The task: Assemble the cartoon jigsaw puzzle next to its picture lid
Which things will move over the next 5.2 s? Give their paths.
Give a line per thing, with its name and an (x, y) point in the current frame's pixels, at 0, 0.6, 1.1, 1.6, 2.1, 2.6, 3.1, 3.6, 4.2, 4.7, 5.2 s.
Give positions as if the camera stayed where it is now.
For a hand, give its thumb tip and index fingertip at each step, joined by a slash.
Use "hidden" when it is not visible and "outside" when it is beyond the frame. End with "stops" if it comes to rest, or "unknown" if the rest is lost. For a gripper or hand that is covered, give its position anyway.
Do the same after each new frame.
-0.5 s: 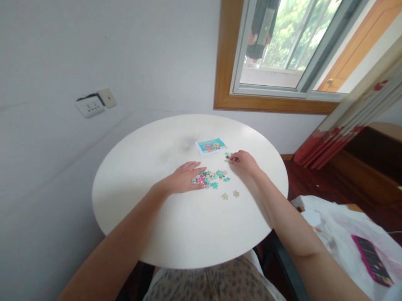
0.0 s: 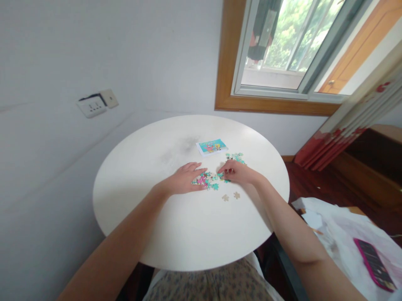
teal patterned jigsaw piece: hidden hidden hidden hidden hidden hidden hidden (209, 173) (208, 174) (227, 160) hidden
right hand: (225, 176)/(219, 174) (219, 170)/(214, 168) (229, 170)/(223, 168) (228, 172)/(224, 171) (228, 172)/(224, 171) (220, 179)/(212, 179) (220, 180)/(210, 180) (224, 172)/(214, 167) (217, 176)/(209, 174) (232, 163)/(226, 160) (226, 169)/(217, 164)

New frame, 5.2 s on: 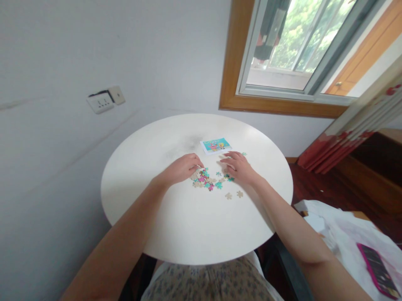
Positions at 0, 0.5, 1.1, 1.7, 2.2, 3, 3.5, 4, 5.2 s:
pale green jigsaw piece: hidden hidden (199, 174) (201, 175) (231, 154) (227, 156) hidden hidden hidden
left hand: (197, 167)/(203, 169) (192, 167)/(195, 168) (191, 180)/(194, 176) (192, 180)/(194, 178) (193, 181)/(194, 178) (193, 173)/(194, 172) (191, 168)/(195, 167) stops
right hand: (229, 168)/(221, 163) (216, 179)/(211, 176) (203, 179)/(198, 175) (203, 177)/(200, 177) (231, 154)/(230, 156) (229, 160)/(225, 158) (225, 161)/(221, 160) (218, 171)/(211, 166) (219, 175)/(210, 174)

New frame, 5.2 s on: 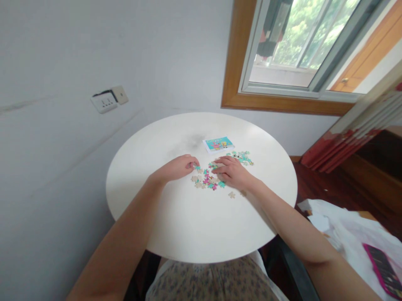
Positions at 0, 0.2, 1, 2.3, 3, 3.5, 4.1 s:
pale green jigsaw piece: hidden hidden hidden (203, 173) (215, 160) (245, 149) (249, 149)
right hand: (222, 174)/(212, 173) (220, 175)/(209, 171) (218, 179)/(207, 177) (204, 179)/(202, 175) (215, 162)/(212, 163) (244, 148)/(244, 149) (250, 148)/(250, 149)

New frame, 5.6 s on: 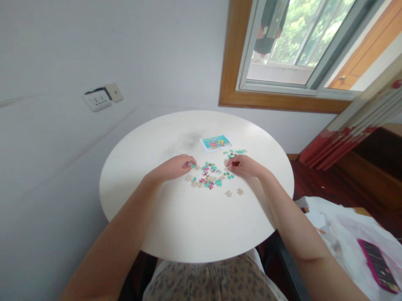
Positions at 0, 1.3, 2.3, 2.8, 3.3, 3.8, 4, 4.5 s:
jigsaw piece with tan back: (240, 191) (240, 191) (239, 188) (239, 189) (246, 174) (244, 177) (241, 169) (239, 162)
right hand: (232, 169)/(228, 169) (245, 195)/(239, 189) (246, 188)/(241, 189) (246, 189)/(243, 189) (251, 178)/(246, 177) (255, 183)/(242, 178) (252, 176)/(241, 171) (248, 165)/(240, 162)

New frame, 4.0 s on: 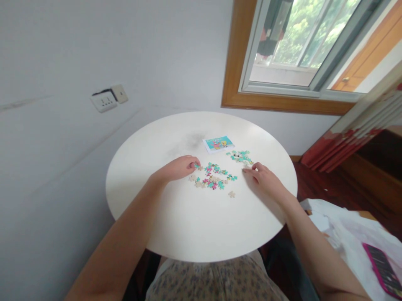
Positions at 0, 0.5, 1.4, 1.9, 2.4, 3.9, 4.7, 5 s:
left hand: (195, 168)/(199, 168) (194, 167)/(199, 168) (196, 180)/(198, 177) (191, 187)/(199, 176) (190, 180)/(198, 177) (193, 184)/(198, 179) stops
right hand: (255, 177)/(244, 172) (251, 166)/(243, 163) (217, 178)/(208, 179) (218, 176)/(210, 177) (216, 182)/(210, 181) (216, 183)/(212, 181) (202, 192)/(202, 184) (202, 189)/(206, 186)

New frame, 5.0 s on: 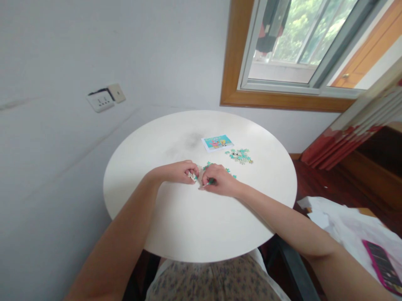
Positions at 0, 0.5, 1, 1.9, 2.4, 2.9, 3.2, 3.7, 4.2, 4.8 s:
jigsaw piece with tan back: (202, 186) (243, 147) (244, 148) hidden hidden hidden hidden hidden hidden hidden
left hand: (192, 183)/(198, 177) (192, 183)/(197, 177) (192, 182)/(197, 177) (187, 175)/(194, 171) (188, 166)/(194, 163) stops
right hand: (201, 189)/(205, 185) (244, 147)/(242, 148) (245, 147)/(244, 150) (232, 153)/(232, 161) (231, 154)/(231, 161) (226, 179)/(220, 177) (228, 182)/(225, 181) (227, 184)/(221, 182) (226, 184)/(221, 183) (221, 185)/(217, 181)

